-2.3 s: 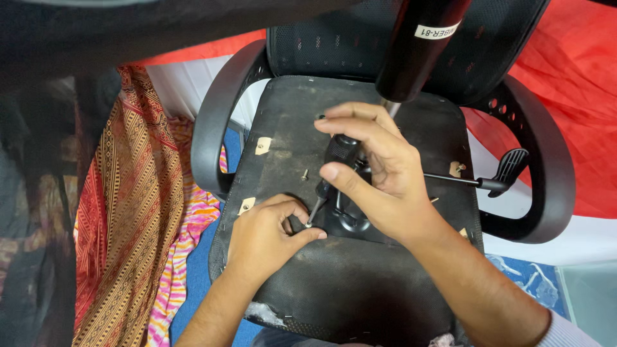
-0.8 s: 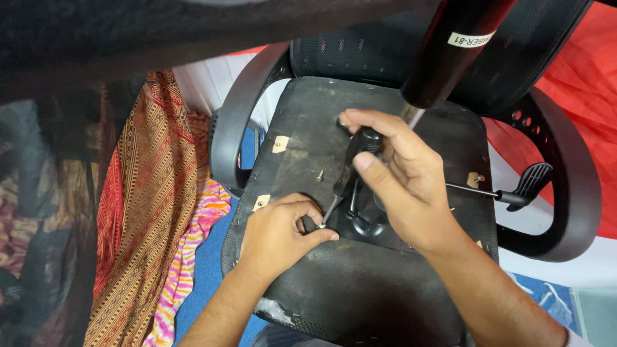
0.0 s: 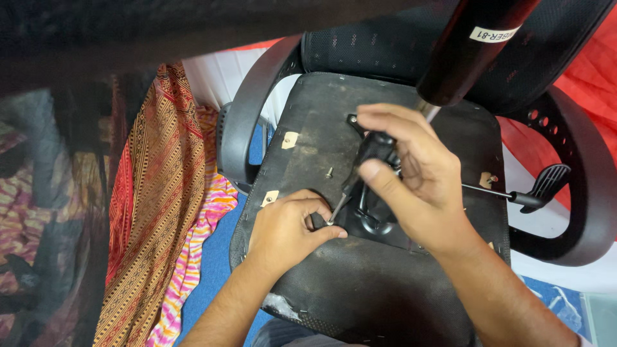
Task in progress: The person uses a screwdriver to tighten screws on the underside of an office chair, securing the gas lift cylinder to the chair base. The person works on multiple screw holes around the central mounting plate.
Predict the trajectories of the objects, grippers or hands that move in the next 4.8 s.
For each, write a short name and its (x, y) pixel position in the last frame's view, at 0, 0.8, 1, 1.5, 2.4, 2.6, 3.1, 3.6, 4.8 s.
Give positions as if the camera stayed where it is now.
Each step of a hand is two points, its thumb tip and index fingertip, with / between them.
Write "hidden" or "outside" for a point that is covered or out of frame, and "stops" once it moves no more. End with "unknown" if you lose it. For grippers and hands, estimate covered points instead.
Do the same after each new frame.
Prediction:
right hand: (369, 171)/(368, 127) (364, 171)/(368, 122) (362, 161)/(367, 107) (376, 161)/(372, 116) (357, 168)/(365, 120) (381, 158)/(376, 114) (356, 169)/(361, 116) (356, 157)/(362, 106) (345, 159)/(347, 114)

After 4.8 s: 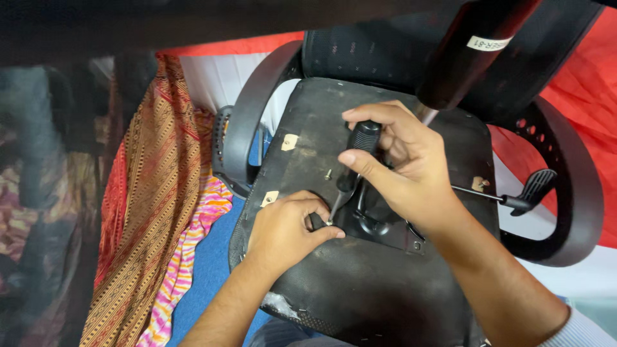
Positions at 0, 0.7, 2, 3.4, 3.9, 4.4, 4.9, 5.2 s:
black-handled screwdriver: (352, 169) (347, 170) (354, 168) (359, 160) (475, 145) (535, 178) (496, 187) (480, 177)
silver screw: (330, 223) (328, 224) (331, 223) (326, 221) (327, 208) (321, 189) (324, 192) hidden
left hand: (340, 237)/(323, 220) (340, 238)/(323, 223) (340, 235)/(327, 220) (340, 225)/(316, 226) (335, 214)/(336, 199) (325, 196)/(320, 180) (328, 197)/(325, 183) (330, 184)/(329, 172)
right hand: (342, 156)/(343, 113) (350, 166)/(351, 121) (355, 159)/(353, 108) (368, 147)/(363, 102) (491, 146)/(546, 106) (557, 171)/(601, 150) (499, 177)/(548, 151) (457, 187)/(486, 156)

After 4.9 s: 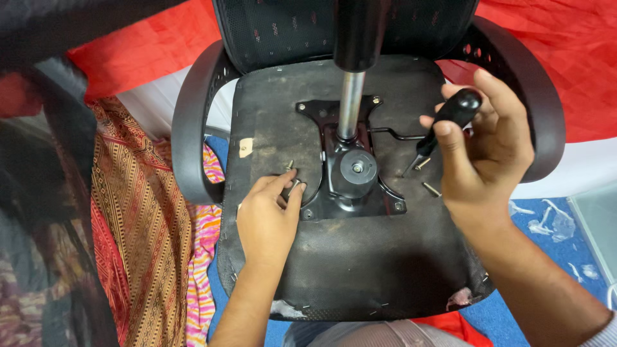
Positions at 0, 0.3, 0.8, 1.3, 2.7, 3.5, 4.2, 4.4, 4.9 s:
black-handled screwdriver: (442, 127) (430, 121) (453, 39) (419, 42) (407, 47) (401, 49) (397, 55) stops
left hand: (301, 186)/(294, 173) (298, 173)/(293, 162) (322, 112)/(305, 101) (332, 120)/(320, 112) (368, 107)/(362, 98) (367, 102)/(369, 96) (366, 87)/(368, 85) (366, 97)/(368, 85) (366, 89)/(369, 87)
right hand: (441, 117)/(476, 78) (412, 138)/(430, 99) (442, 43)/outside (407, 48)/outside (398, 59)/(432, 7) (398, 58)/(414, 10) (394, 52)/(404, 13) (394, 52)/(403, 8) (395, 43)/(405, 13)

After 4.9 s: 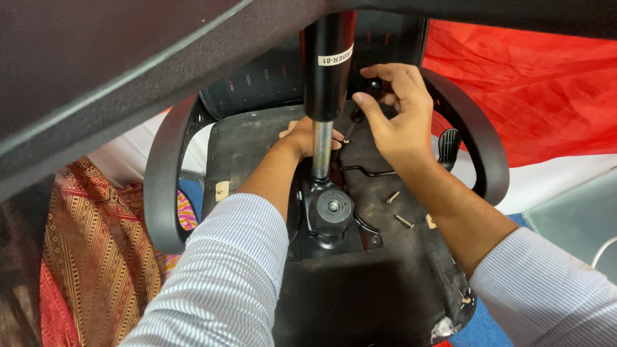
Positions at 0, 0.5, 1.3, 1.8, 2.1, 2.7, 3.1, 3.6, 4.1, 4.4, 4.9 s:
black-handled screwdriver: (362, 106) (370, 100) (373, 100) (370, 103) (372, 102) (371, 104) (370, 107) (374, 103) (372, 104) (375, 104) (379, 108)
left hand: (335, 128)/(338, 126) (335, 124)/(339, 133) (336, 131)/(343, 142) (334, 121)/(342, 141) (335, 131)/(342, 143) (333, 123)/(340, 141) (336, 131)/(342, 142) (336, 140)/(339, 132) (333, 119)/(340, 135) (339, 132)/(342, 138) (344, 151)/(345, 142)
right hand: (359, 94)/(366, 69) (376, 88)/(379, 55) (377, 84)/(381, 52) (374, 96)/(380, 69) (377, 88)/(380, 57) (373, 86)/(378, 62) (373, 94)/(376, 66) (383, 89)/(386, 61) (380, 94)/(383, 71) stops

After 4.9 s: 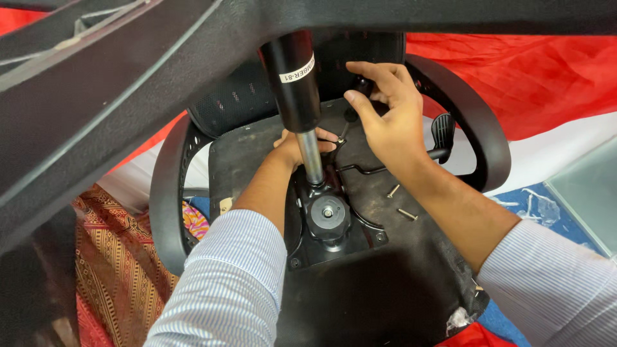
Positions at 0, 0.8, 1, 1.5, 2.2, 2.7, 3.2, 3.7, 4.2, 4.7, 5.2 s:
silver screw: (340, 141) (330, 144) stops
left hand: (333, 150)/(333, 142) (319, 128)/(330, 143) (321, 132)/(331, 142) (317, 121)/(323, 128) (318, 119)/(316, 117) (321, 136)/(322, 123) (315, 122)/(322, 136) (322, 141)/(326, 138) (325, 144)/(325, 131) (322, 140)/(328, 138) (318, 127)/(321, 127)
right hand: (353, 97)/(354, 67) (351, 93)/(352, 66) (352, 88)/(354, 55) (355, 88)/(353, 56) (357, 89)/(356, 53) (358, 86)/(362, 56) (358, 90)/(359, 65) (360, 88)/(359, 59) (347, 98)/(349, 73) (352, 97)/(353, 72) (352, 99)/(358, 73)

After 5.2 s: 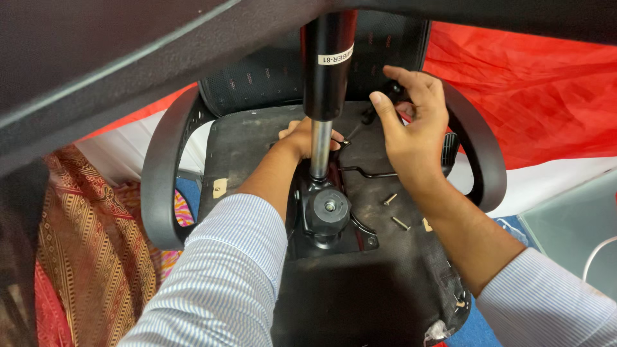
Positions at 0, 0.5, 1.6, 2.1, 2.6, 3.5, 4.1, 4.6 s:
black-handled screwdriver: (373, 111) (372, 111) (391, 110) (379, 111) (391, 111) (388, 113) (395, 116) (401, 148)
silver screw: (346, 142) (346, 143) (344, 141) (344, 142) hidden hidden (268, 238) (280, 247)
left hand: (332, 125)/(334, 126) (333, 135)/(335, 129) (334, 139)/(338, 138) (346, 148)/(340, 143) (341, 146)/(340, 145) (321, 104)/(319, 88) (255, 217)/(260, 219) (275, 241)/(274, 242)
right hand: (378, 99)/(388, 75) (379, 92)/(385, 65) (404, 91)/(407, 64) (373, 110)/(387, 80) (376, 118)/(376, 109) (373, 120)/(376, 111) (378, 120)/(378, 109) (371, 157)/(374, 150)

